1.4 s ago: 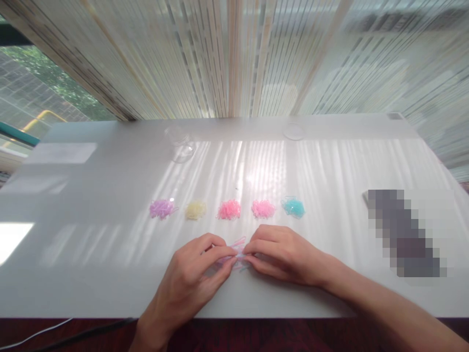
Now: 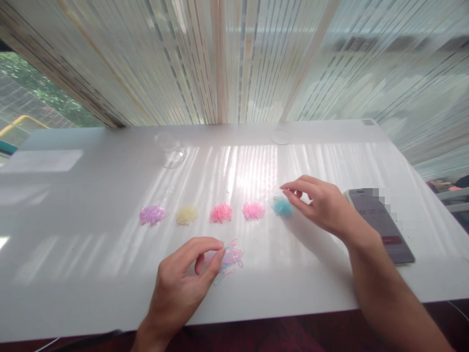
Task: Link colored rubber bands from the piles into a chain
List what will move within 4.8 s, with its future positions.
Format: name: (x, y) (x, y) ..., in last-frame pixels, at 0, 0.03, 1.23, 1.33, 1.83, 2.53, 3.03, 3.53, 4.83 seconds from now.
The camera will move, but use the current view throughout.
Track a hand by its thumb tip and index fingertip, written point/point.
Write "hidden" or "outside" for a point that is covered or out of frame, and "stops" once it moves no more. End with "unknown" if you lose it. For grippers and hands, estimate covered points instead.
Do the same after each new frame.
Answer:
tangle of mixed-color rubber bands: (229, 258) (229, 258) (229, 258) (229, 258) (229, 258) (229, 258) (229, 258) (224, 259) (220, 262)
teal rubber band: hidden hidden (239, 245) (242, 241) (287, 188) (280, 192) hidden hidden hidden
left hand: (218, 251)/(222, 251) (218, 250)/(222, 249) (228, 252)/(233, 255) (226, 251)/(231, 255) (212, 254)/(214, 257) (211, 257)/(215, 261) (213, 256)/(215, 257) (213, 268)/(220, 261) (206, 262)/(211, 262)
right hand: (287, 195)/(280, 195) (284, 197)/(277, 197) (249, 245)/(244, 248) (255, 237)/(249, 240) (293, 187)/(290, 193) (285, 190)/(280, 194) (283, 192)/(274, 193) (236, 268)/(233, 261) (238, 255)/(233, 255)

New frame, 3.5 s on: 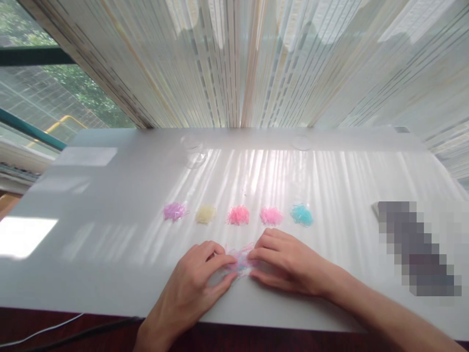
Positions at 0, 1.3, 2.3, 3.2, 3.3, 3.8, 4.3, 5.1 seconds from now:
pink rubber band: hidden hidden hidden (257, 247) (267, 232) (277, 215) stops
left hand: (230, 269)/(237, 263) (224, 262)/(229, 263) (237, 268)/(242, 273) (234, 258)/(237, 263) (232, 256)/(234, 260) (230, 260)/(231, 266) stops
right hand: (253, 272)/(250, 264) (255, 258)/(250, 258) (255, 261)/(250, 259) (265, 248)/(261, 248) (275, 232)/(271, 234) (282, 216)/(281, 221) (281, 222)/(280, 223) (282, 218)/(281, 224)

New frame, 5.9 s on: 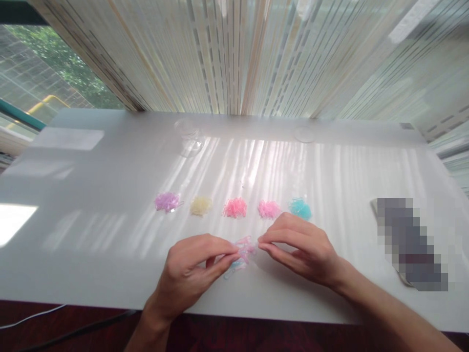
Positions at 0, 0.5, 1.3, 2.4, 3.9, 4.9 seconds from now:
pink rubber band: hidden (252, 248) (258, 243) (272, 211) hidden hidden
purple rubber band: hidden (247, 249) (245, 245) (229, 237) (163, 206) (163, 205)
left hand: (234, 255)/(237, 255) (242, 256)/(246, 248) (237, 248)/(243, 247) (221, 241)/(225, 242) (159, 212)/(162, 209) (158, 207)/(158, 208)
right hand: (265, 243)/(260, 246) (261, 249)/(258, 250) (269, 240)/(268, 244) (280, 212)/(277, 217) (253, 231)/(246, 234) (252, 234)/(246, 237)

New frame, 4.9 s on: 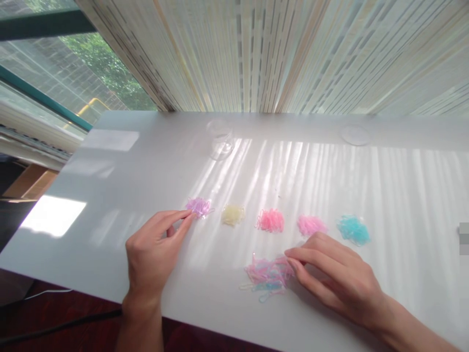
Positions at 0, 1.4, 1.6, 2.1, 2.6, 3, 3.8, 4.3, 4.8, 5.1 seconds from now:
tangle of mixed-color rubber bands: (267, 274) (267, 274) (267, 274) (273, 272) (278, 280) (280, 279) (290, 285) (290, 293) stops
yellow rubber band: hidden hidden hidden hidden hidden hidden hidden (243, 234) (229, 214) hidden
left hand: (190, 215)/(190, 215) (234, 255)/(241, 247) (266, 278)/(272, 262) (277, 276)/(283, 262) (273, 268)/(282, 270) (276, 264)/(284, 258) (279, 267)/(284, 272) (236, 238)/(238, 238) (223, 218)/(225, 218) (223, 221)/(222, 217)
right hand: (296, 258)/(289, 262) (312, 265)/(305, 269) (298, 280)/(293, 271) (294, 276)/(292, 277) (296, 276)/(292, 277) (295, 275)/(291, 276) (297, 268)/(297, 274) stops

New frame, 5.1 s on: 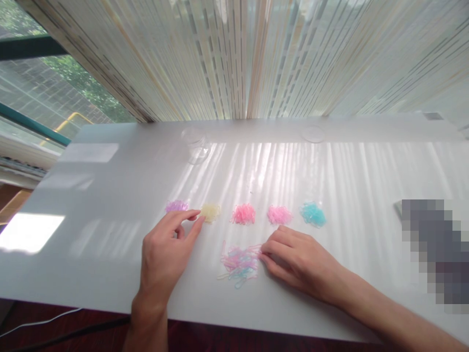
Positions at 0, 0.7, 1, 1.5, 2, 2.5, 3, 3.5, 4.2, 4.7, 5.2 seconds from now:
purple rubber band: hidden hidden hidden hidden (258, 251) (263, 245) (284, 213) (314, 195) (263, 242) (262, 249) (260, 246)
left hand: (198, 218)/(198, 215) (256, 259)/(264, 249) (254, 256)/(260, 254) (249, 252)/(253, 255) (250, 255)/(254, 257) (244, 254)/(249, 256) (225, 244)/(230, 246) (225, 244)/(228, 247) (253, 253)/(258, 243) (257, 252)/(262, 253) (254, 251)/(259, 250)
right hand: (266, 254)/(267, 262) (266, 254)/(263, 258) (266, 255)/(262, 257) (265, 259)/(262, 256) (269, 253)/(264, 253) (274, 246)/(268, 247) (294, 220)/(286, 217) (321, 202)/(317, 199) (273, 243)/(269, 246) (268, 252)/(264, 254) (272, 249)/(265, 251)

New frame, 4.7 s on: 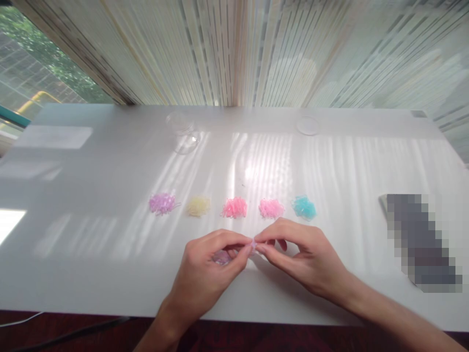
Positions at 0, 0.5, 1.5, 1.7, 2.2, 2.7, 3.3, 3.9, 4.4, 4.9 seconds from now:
purple rubber band: (253, 243) (251, 240) (255, 242) (235, 231) (156, 203) hidden hidden hidden hidden hidden
pink rubber band: hidden (254, 242) (258, 248) (259, 247) (254, 242) (254, 243) (255, 249) (277, 217) (282, 209) (274, 207)
left hand: (248, 246)/(253, 247) (244, 245)/(250, 244) (249, 251)/(257, 247) (224, 237)/(229, 234) (152, 209)/(153, 204) (140, 211)/(145, 205) (250, 257)/(256, 247) (231, 243)/(237, 246) stops
right hand: (259, 246)/(255, 248) (262, 243)/(255, 246) (267, 248)/(262, 254) (271, 246)/(265, 255) (268, 241)/(262, 249) (269, 243)/(262, 252) (264, 249)/(258, 255) (279, 219)/(280, 220) (287, 208)/(288, 210) (283, 210)/(277, 210)

